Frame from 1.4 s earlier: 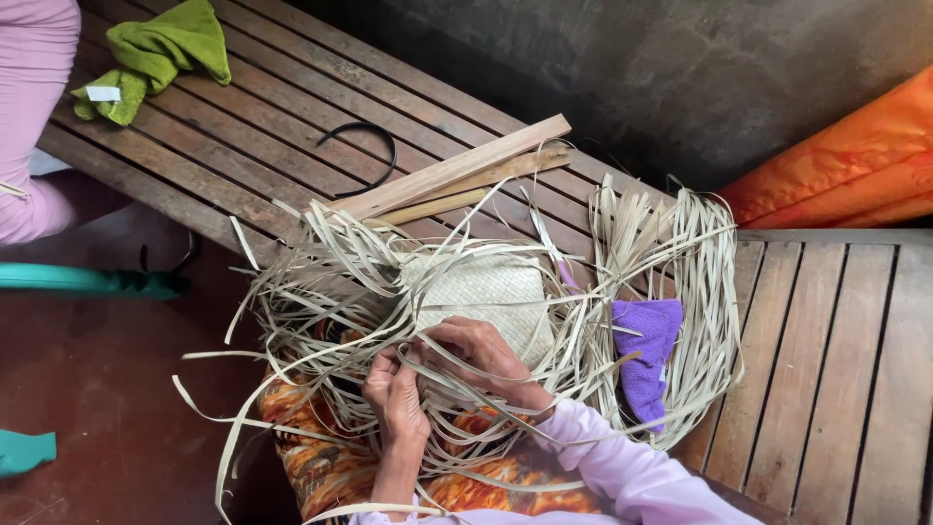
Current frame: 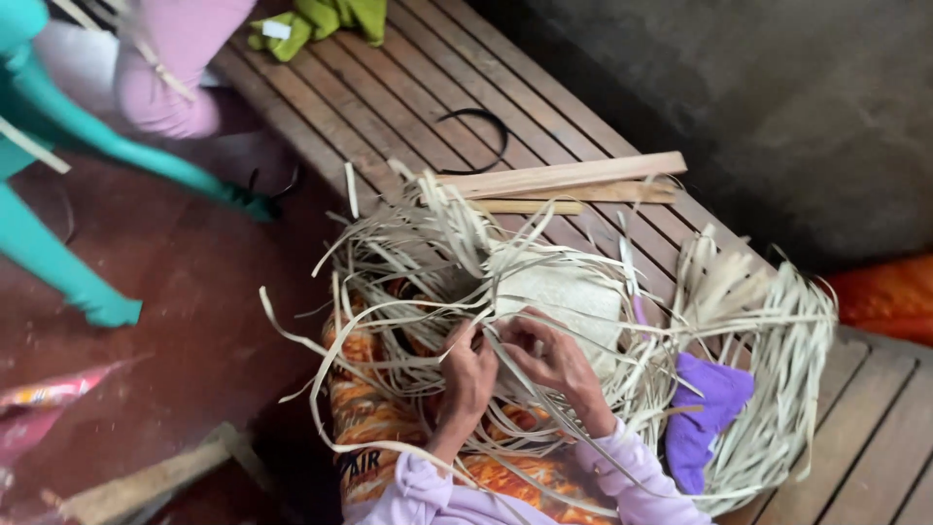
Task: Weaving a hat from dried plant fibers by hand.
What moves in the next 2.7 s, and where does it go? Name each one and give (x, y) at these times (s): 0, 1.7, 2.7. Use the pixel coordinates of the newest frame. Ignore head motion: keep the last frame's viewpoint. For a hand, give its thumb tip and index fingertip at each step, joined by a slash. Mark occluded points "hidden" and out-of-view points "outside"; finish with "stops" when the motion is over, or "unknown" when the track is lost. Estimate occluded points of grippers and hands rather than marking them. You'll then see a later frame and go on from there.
left hand: (495, 325)/(496, 325) (482, 308)/(483, 318) (480, 314)/(484, 311)
right hand: (504, 346)/(508, 340) (543, 350)/(529, 343) (500, 320)/(494, 318)

